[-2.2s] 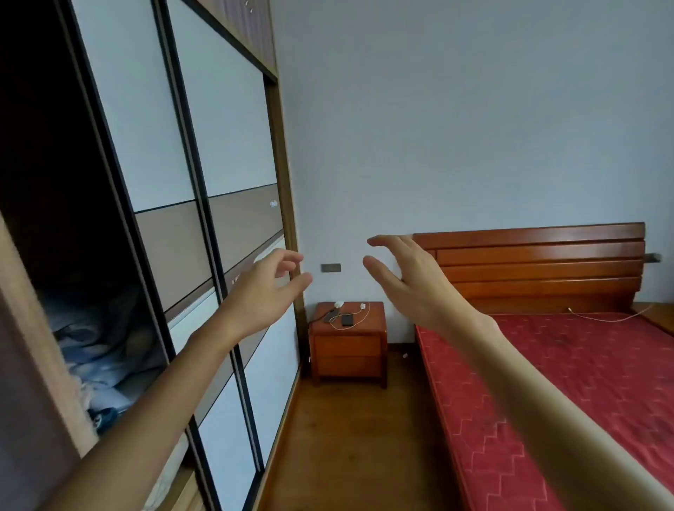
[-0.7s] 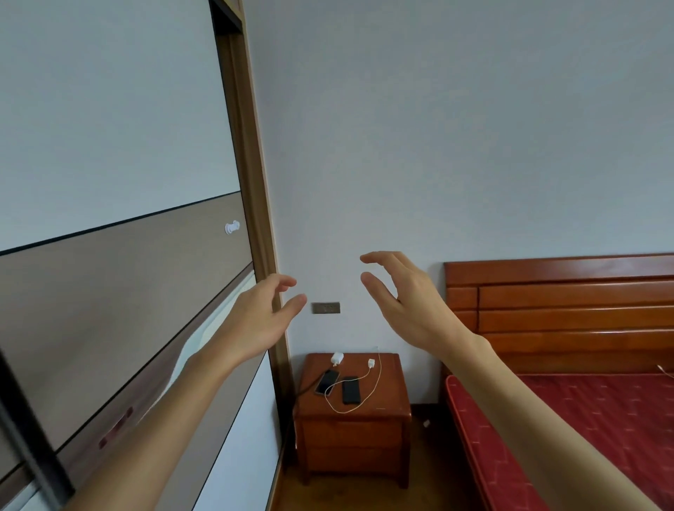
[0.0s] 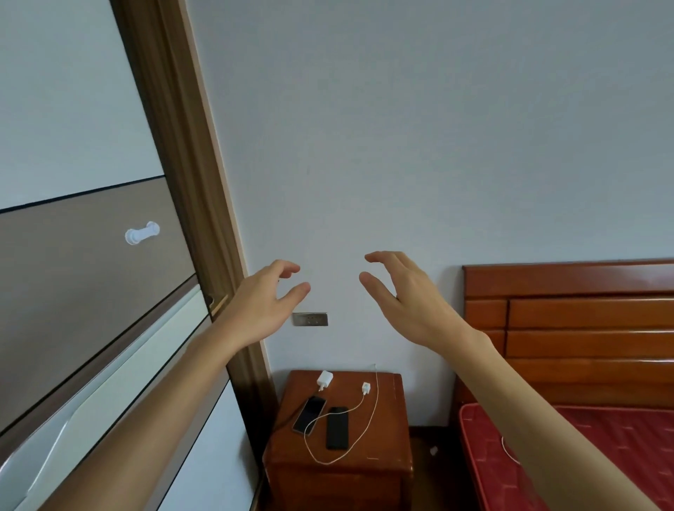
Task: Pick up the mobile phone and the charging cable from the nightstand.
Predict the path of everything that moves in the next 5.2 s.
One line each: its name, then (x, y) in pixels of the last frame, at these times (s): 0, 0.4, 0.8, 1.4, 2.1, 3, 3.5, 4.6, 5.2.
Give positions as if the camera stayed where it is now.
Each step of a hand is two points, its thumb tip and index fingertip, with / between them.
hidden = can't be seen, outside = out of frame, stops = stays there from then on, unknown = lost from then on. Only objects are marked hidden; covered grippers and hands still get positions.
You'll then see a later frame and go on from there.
black smartphone with patterned case: (337, 429) (337, 429) (337, 429) (337, 429) (337, 429) (338, 426) (342, 414) (329, 413) (318, 406)
left hand: (307, 281)/(299, 263) (309, 256)/(304, 252) (299, 230)/(297, 229) (312, 273)/(312, 275) (334, 380)/(335, 384) (342, 414)/(329, 413) (344, 394)/(337, 404) (337, 397)/(332, 405) (326, 389)/(323, 400)
right hand: (365, 272)/(368, 256) (358, 252)/(360, 244) (333, 233)/(336, 228) (339, 270)/(343, 274) (352, 378)/(357, 384) (342, 432)/(351, 425) (341, 421)/(348, 409) (356, 413)/(355, 413) (343, 397)/(340, 404)

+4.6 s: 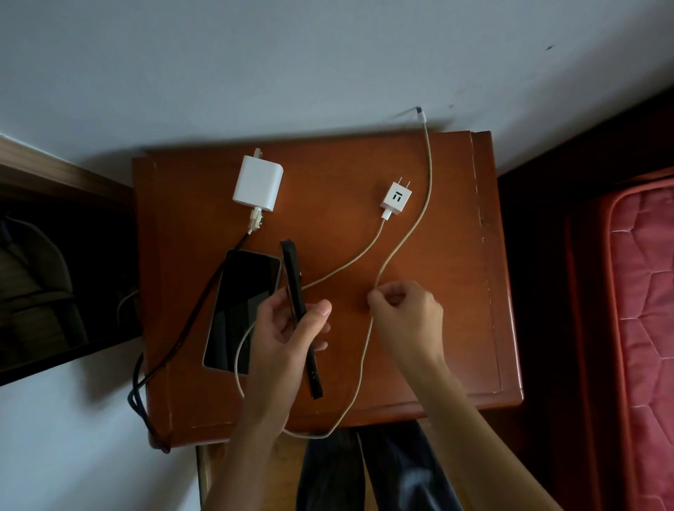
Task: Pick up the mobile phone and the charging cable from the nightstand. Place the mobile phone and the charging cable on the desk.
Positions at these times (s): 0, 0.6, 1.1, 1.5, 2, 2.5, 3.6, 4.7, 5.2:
black smartphone with patterned case: (300, 316) (257, 323) (133, 427) hidden hidden hidden hidden hidden hidden
white charging cable with small plug: (376, 287) (349, 269) (343, 364) hidden hidden hidden hidden hidden hidden
left hand: (326, 310)/(305, 290) (279, 315)/(272, 295) unknown
right hand: (378, 293)/(375, 293) (338, 264)/(332, 288) (323, 264)/(303, 278) unknown

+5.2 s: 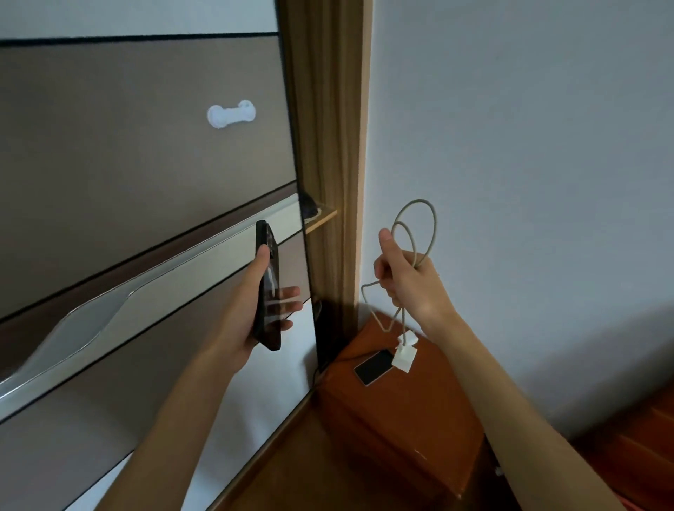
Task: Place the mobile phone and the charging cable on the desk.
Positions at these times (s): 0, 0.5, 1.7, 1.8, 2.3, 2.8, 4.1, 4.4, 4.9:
black smartphone with patterned case: (269, 287) outside outside outside hidden hidden hidden hidden hidden
white charging cable with small plug: (405, 272) (189, 388) outside outside hidden hidden hidden hidden hidden
left hand: (267, 253)/(281, 261) outside/(18, 417) outside unknown
right hand: (381, 229)/(374, 278) (147, 346)/(149, 409) outside outside unknown

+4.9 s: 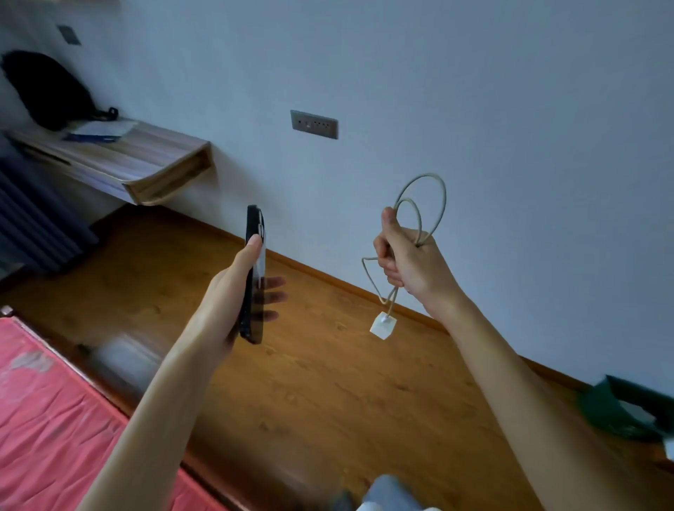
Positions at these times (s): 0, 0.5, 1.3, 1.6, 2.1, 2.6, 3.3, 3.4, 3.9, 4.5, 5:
black smartphone with patterned case: (255, 275) (248, 191) (134, 155) (84, 148) (46, 129) (19, 104) outside outside (4, 88) (58, 122) (78, 138)
white charging cable with small plug: (409, 245) (346, 151) (209, 116) (154, 104) (104, 99) (70, 78) (22, 66) (17, 66) (37, 71) (74, 106) (78, 120)
left hand: (259, 240)/(267, 249) (249, 155)/(250, 179) (122, 123)/(136, 147) (73, 117)/(88, 139) (36, 101)/(55, 124) (8, 78)/(28, 101) outside outside outside/(16, 91) (56, 107)/(57, 118) (71, 126)/(72, 132)
right hand: (383, 209)/(382, 259) (324, 133)/(332, 164) (191, 103)/(198, 125) (136, 91)/(140, 112) (85, 87)/(94, 108) (52, 66)/(61, 88) (8, 54)/(15, 73) (5, 55)/(10, 73) (29, 63)/(29, 76) (66, 106)/(63, 108) (75, 124)/(70, 120)

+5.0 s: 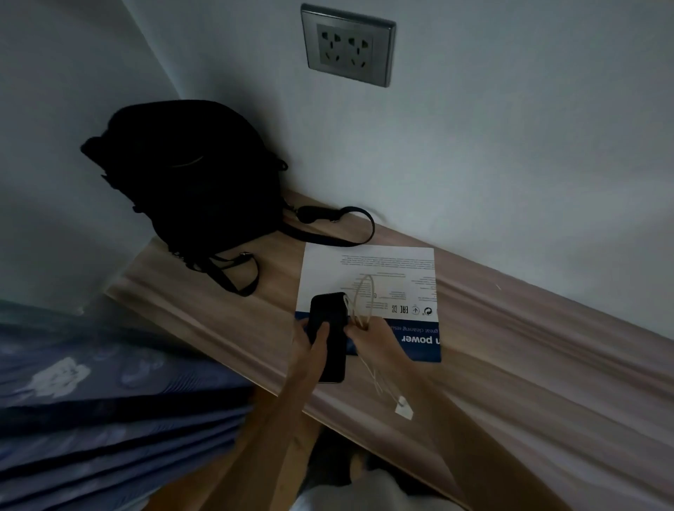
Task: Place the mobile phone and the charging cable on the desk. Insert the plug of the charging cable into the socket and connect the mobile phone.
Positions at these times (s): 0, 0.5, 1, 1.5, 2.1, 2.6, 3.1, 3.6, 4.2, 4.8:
white charging cable with small plug: (363, 325) (359, 326) (372, 332) (386, 349) (398, 341) (331, 236) (334, 179) (329, 167) (330, 167) (321, 164)
left hand: (325, 322)/(312, 320) (316, 320)/(314, 321) (328, 331)/(326, 312) (370, 373)/(387, 358) (415, 312)/(415, 300) (324, 150)/(334, 165) (318, 69)/(326, 94) (318, 60)/(322, 83) (322, 55)/(327, 76) (318, 45)/(319, 59)
right hand: (350, 333)/(356, 341) (350, 331)/(353, 336) (381, 327)/(378, 338) (398, 414)/(403, 403) (440, 321)/(420, 300) (347, 190)/(363, 144) (331, 92)/(331, 68) (324, 80)/(328, 66) (332, 70)/(330, 75) (330, 57)/(329, 78)

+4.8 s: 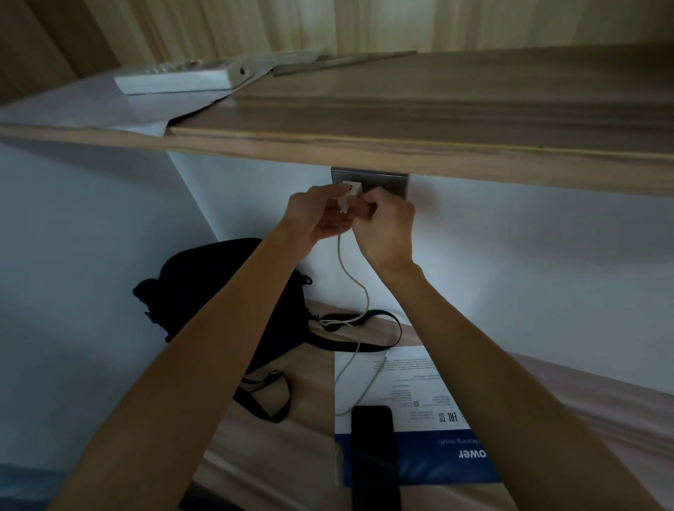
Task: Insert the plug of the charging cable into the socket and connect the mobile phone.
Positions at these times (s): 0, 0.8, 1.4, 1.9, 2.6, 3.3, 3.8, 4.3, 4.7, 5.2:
white charging cable with small plug: (355, 281) (353, 283) (357, 293) (359, 296) (363, 319) (349, 350) (331, 404) (306, 473) (327, 465) (273, 445)
left hand: (346, 192)/(347, 201) (350, 186)/(350, 192) (337, 190)/(357, 226) (321, 305)/(329, 316) (332, 383)/(333, 383) outside unknown
right hand: (359, 201)/(359, 216) (362, 195)/(362, 210) (364, 199)/(359, 203) (382, 346)/(382, 354) (380, 362)/(385, 380) (370, 454)/(366, 466) outside outside outside outside

